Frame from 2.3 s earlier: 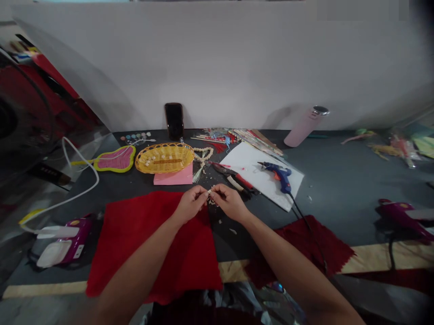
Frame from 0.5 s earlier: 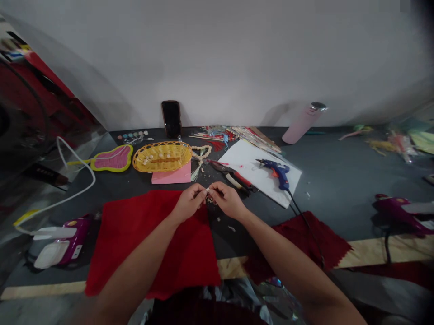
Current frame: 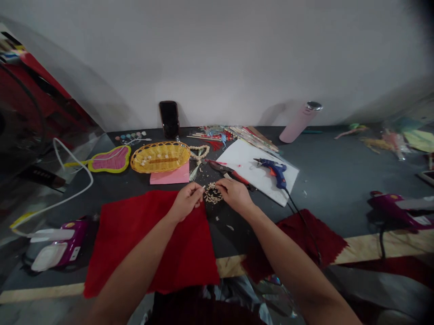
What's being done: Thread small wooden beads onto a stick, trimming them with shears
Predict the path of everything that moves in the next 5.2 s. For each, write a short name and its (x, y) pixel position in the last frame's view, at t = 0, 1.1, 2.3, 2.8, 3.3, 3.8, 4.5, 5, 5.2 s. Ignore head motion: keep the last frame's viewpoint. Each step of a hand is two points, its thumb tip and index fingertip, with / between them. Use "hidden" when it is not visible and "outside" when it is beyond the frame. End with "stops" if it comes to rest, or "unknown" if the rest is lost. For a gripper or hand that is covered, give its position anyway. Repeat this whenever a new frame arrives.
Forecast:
black and red handled shears: (233, 175) (237, 164) (221, 178) (215, 183) stops
thin wooden stick: (203, 187) (200, 185) (193, 178) stops
clear plastic packet with red label: (222, 164) (222, 137) (231, 163) stops
left hand: (204, 189)/(202, 195) (201, 186)/(200, 191) (194, 181)/(195, 184) (193, 180)/(193, 183) (196, 183)/(194, 187) stops
right hand: (218, 186)/(215, 187) (236, 171)/(238, 172) (230, 192)/(217, 182) (232, 196)/(218, 185) (230, 195)/(217, 186) (223, 194)/(215, 177) (227, 194)/(213, 176) stops

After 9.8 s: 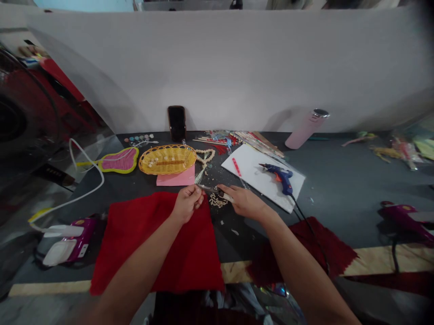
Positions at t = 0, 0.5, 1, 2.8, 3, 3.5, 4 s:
black and red handled shears: (218, 190) (219, 188) (219, 189) (228, 187) (241, 175) (242, 180) (242, 180)
thin wooden stick: (197, 185) (197, 183) (197, 183) (188, 178) (203, 186) (213, 192) (213, 197)
left hand: (202, 188)/(203, 195) (202, 186)/(202, 194) (201, 186)/(202, 193) (193, 181)/(193, 187) (202, 187)/(204, 191) (212, 196)/(214, 196) (213, 201)/(212, 203)
right hand: (234, 200)/(218, 185) (234, 196)/(220, 179) (234, 200)/(220, 183) (237, 191)/(230, 175) (238, 184)/(242, 167) (223, 189)/(225, 198) (217, 198)/(218, 209)

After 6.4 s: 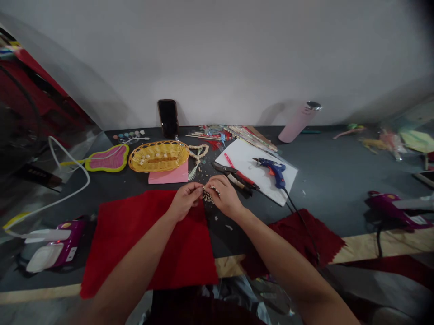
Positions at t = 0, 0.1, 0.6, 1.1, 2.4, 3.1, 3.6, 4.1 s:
right hand: (208, 188)/(206, 189) (209, 188)/(206, 189) (208, 190)/(204, 188) (210, 189)/(205, 189) (211, 190)/(210, 193) (210, 190)/(209, 193) (210, 191)/(209, 193) (227, 179)/(225, 177)

